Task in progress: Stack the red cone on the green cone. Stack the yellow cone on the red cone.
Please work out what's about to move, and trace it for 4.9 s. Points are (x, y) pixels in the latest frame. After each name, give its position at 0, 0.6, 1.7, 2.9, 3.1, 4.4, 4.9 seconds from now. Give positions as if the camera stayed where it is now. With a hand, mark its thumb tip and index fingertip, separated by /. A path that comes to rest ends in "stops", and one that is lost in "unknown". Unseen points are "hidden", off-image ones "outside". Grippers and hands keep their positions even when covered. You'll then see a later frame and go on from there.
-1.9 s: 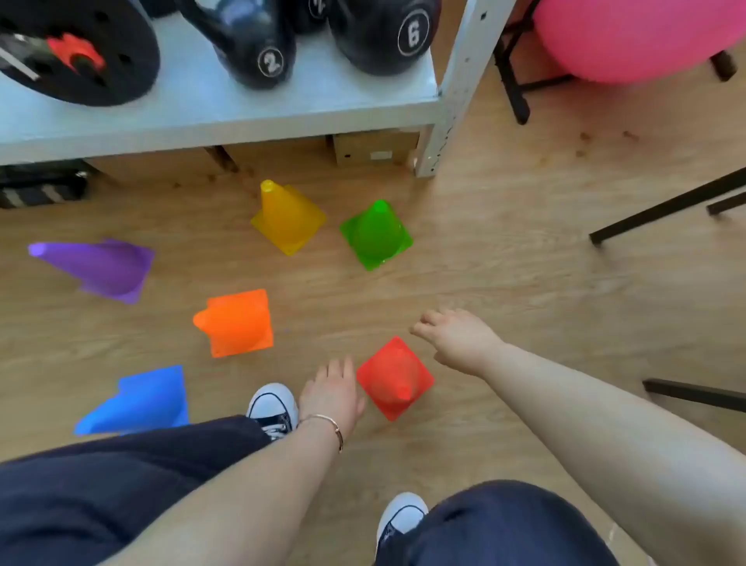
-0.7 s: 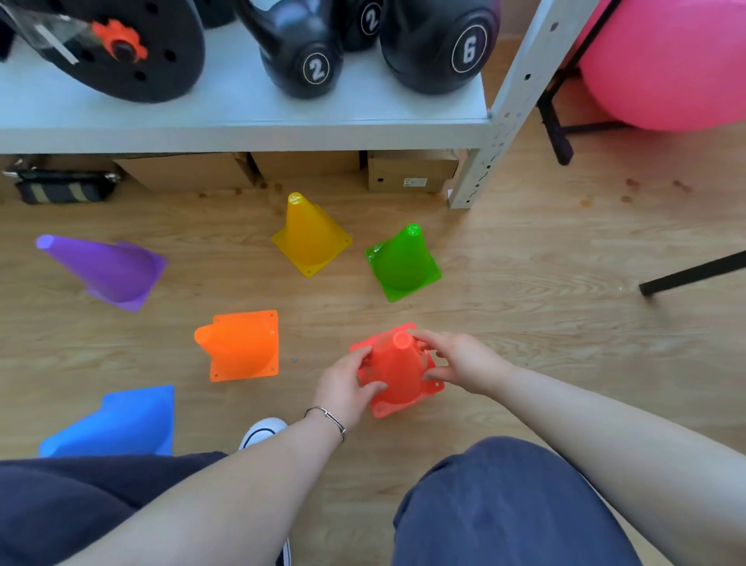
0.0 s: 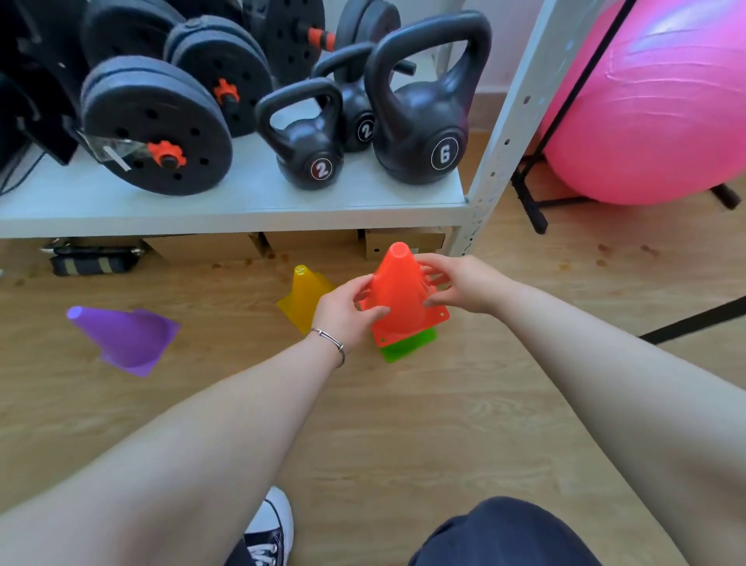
red cone: (401, 296) (405, 315) (396, 336) (394, 373) stops
yellow cone: (307, 298) (307, 298) (307, 298) (307, 298) (307, 298) (322, 287) (370, 293)
left hand: (389, 312)/(376, 278) (393, 321)/(384, 297) (388, 344)/(380, 317) (353, 355)/(333, 319) (329, 346)/(305, 311) (314, 300)/(297, 278) (358, 305)/(344, 274)
right hand: (426, 307)/(409, 260) (420, 320)/(411, 284) (415, 341)/(406, 312) (435, 343)/(427, 321) (411, 326)/(404, 301) (341, 282)/(333, 260) (385, 296)/(385, 264)

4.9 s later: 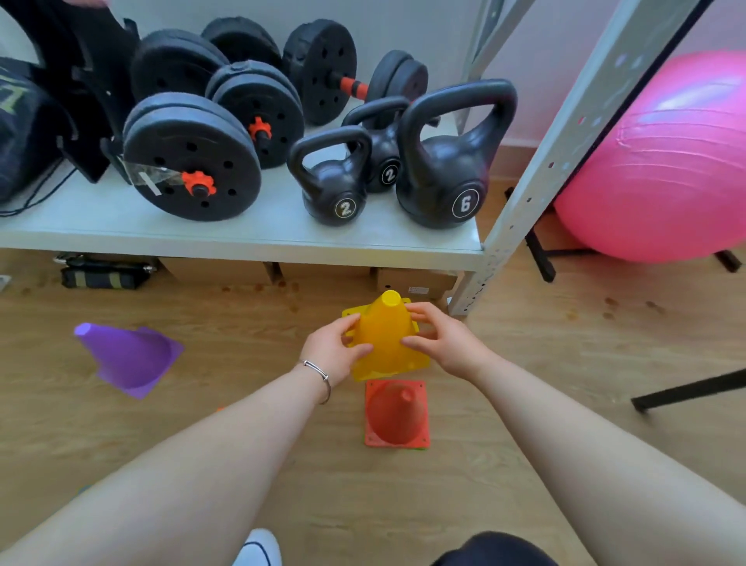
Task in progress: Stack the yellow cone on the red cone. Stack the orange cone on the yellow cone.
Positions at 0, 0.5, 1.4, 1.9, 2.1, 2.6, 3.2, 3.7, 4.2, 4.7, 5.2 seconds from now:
yellow cone: (386, 335) (410, 384) (399, 412) (400, 413) (394, 416) stops
orange cone: (231, 429) (231, 429) (231, 429) (231, 429) (231, 429) (231, 429) (231, 429) (231, 429) (258, 438) (284, 403) (361, 354)
left hand: (372, 347)/(359, 313) (392, 392)/(387, 358) (383, 421)/(380, 390) (377, 414)/(375, 386) (367, 395)/(358, 363) (327, 335)/(304, 293) (172, 325)/(159, 280) (187, 457)/(190, 408) (216, 455)/(218, 418) (248, 424)/(247, 386) (337, 368)/(335, 325)
right hand: (401, 341)/(402, 307) (422, 390)/(426, 351) (407, 427)/(417, 392) (419, 427)/(422, 390) (428, 402)/(432, 366) (394, 336)/(410, 294) (318, 334)/(330, 289) (281, 416)/(279, 389) (249, 460)/(267, 412) (282, 424)/(297, 373) (374, 380)/(389, 327)

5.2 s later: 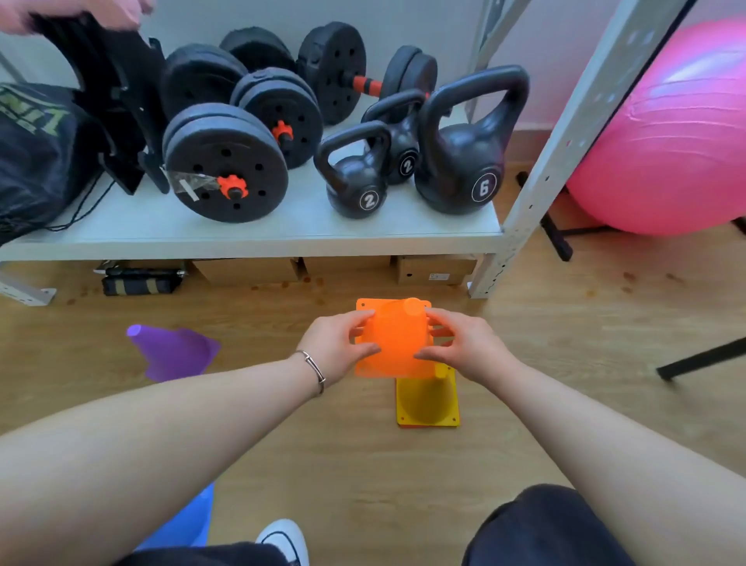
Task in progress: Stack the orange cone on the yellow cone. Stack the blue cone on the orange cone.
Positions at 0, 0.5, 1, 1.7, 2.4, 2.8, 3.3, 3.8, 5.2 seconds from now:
orange cone: (396, 336) (440, 366) (437, 390) (435, 393) (415, 396) stops
blue cone: (186, 523) (186, 523) (186, 523) (186, 523) (186, 523) (186, 523) (186, 523) (186, 523) (221, 429)
left hand: (378, 347)/(372, 308) (424, 376)/(417, 344) (419, 399)/(414, 370) (416, 403)/(412, 374) (385, 338)/(365, 295) (274, 295)/(244, 247) (130, 374)/(86, 332) (79, 532)/(31, 509) (204, 456)/(197, 421)
right hand: (414, 357)/(422, 308) (453, 386)/(457, 345) (448, 409)/(452, 371) (448, 409)/(451, 372) (443, 329)/(452, 288) (346, 291)/(354, 242) (227, 327)/(223, 277) (206, 440)/(189, 400) (246, 431)/(242, 393)

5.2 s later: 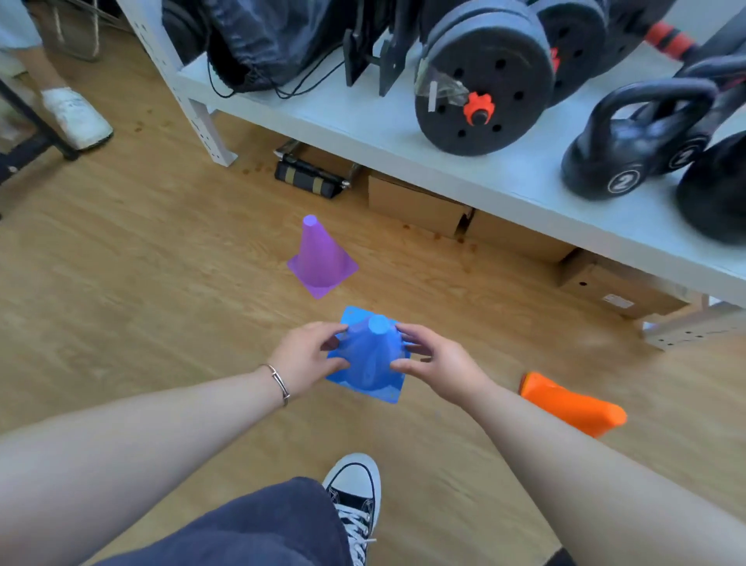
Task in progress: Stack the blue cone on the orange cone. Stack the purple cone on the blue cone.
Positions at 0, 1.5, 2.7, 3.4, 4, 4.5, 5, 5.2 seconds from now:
blue cone: (371, 354) (569, 425) (561, 418) stops
left hand: (341, 368)/(342, 332) (551, 425)/(550, 400) (625, 351)/(625, 293) (528, 229)/(518, 162) (388, 236)/(390, 183) (300, 245)/(286, 204) (295, 250)/(291, 216) (295, 254)/(298, 223)
right hand: (392, 367)/(394, 328) (588, 451)/(600, 414) (701, 388)/outside (649, 295)/(718, 255) (496, 261)/(540, 223) (370, 257)/(397, 223) (345, 249)/(366, 223) (334, 258)/(352, 238)

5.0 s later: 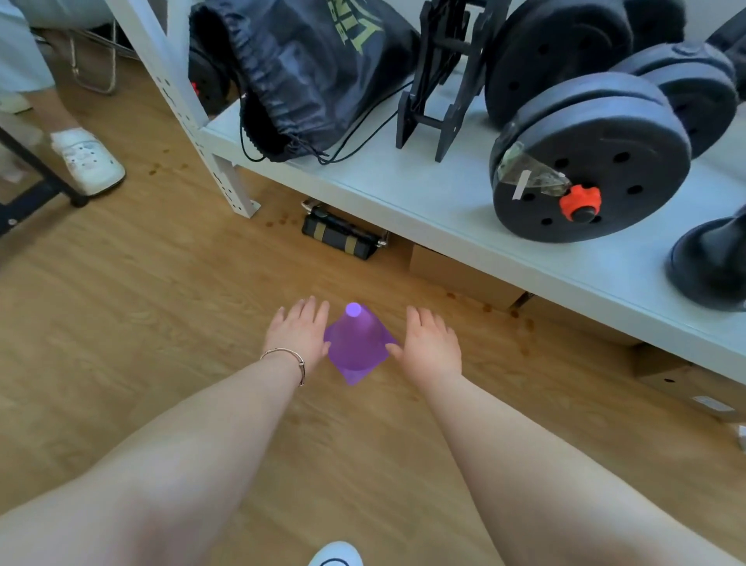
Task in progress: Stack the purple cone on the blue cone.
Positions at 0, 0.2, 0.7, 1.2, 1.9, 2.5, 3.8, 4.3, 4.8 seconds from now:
purple cone: (357, 342) (357, 342) (363, 354) (416, 391) (695, 524) outside outside outside (649, 564)
left hand: (329, 338)/(323, 296) (327, 337)/(330, 299) (328, 351)/(346, 329) (382, 383)/(401, 357) (643, 508)/(662, 464) outside outside/(689, 560) (631, 534)/(611, 516) (596, 528)/(587, 531)
right hand: (389, 341)/(412, 308) (374, 348)/(393, 322) (384, 369)/(382, 328) (430, 410)/(439, 370) (716, 546)/(710, 476) outside outside/(711, 565) outside outside

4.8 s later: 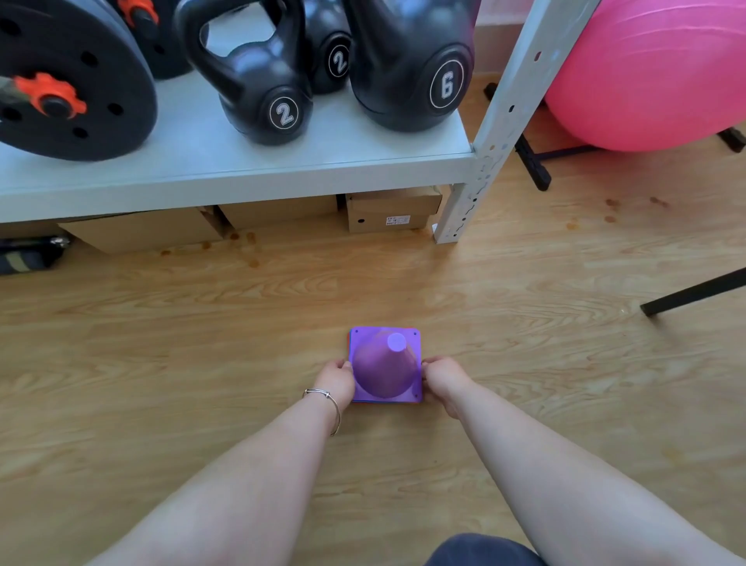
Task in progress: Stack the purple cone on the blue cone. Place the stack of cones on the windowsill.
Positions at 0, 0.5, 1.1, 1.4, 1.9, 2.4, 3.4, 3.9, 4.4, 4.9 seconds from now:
purple cone: (386, 363) (380, 364) (398, 361) (493, 474) hidden hidden hidden hidden hidden hidden
left hand: (346, 365)/(352, 370) (342, 381)/(355, 384) (335, 394)/(360, 344) (302, 503)/(395, 447) unknown
right hand: (424, 379)/(412, 379) (416, 360)/(412, 366) (468, 354)/(450, 322) (724, 451)/(608, 325) unknown

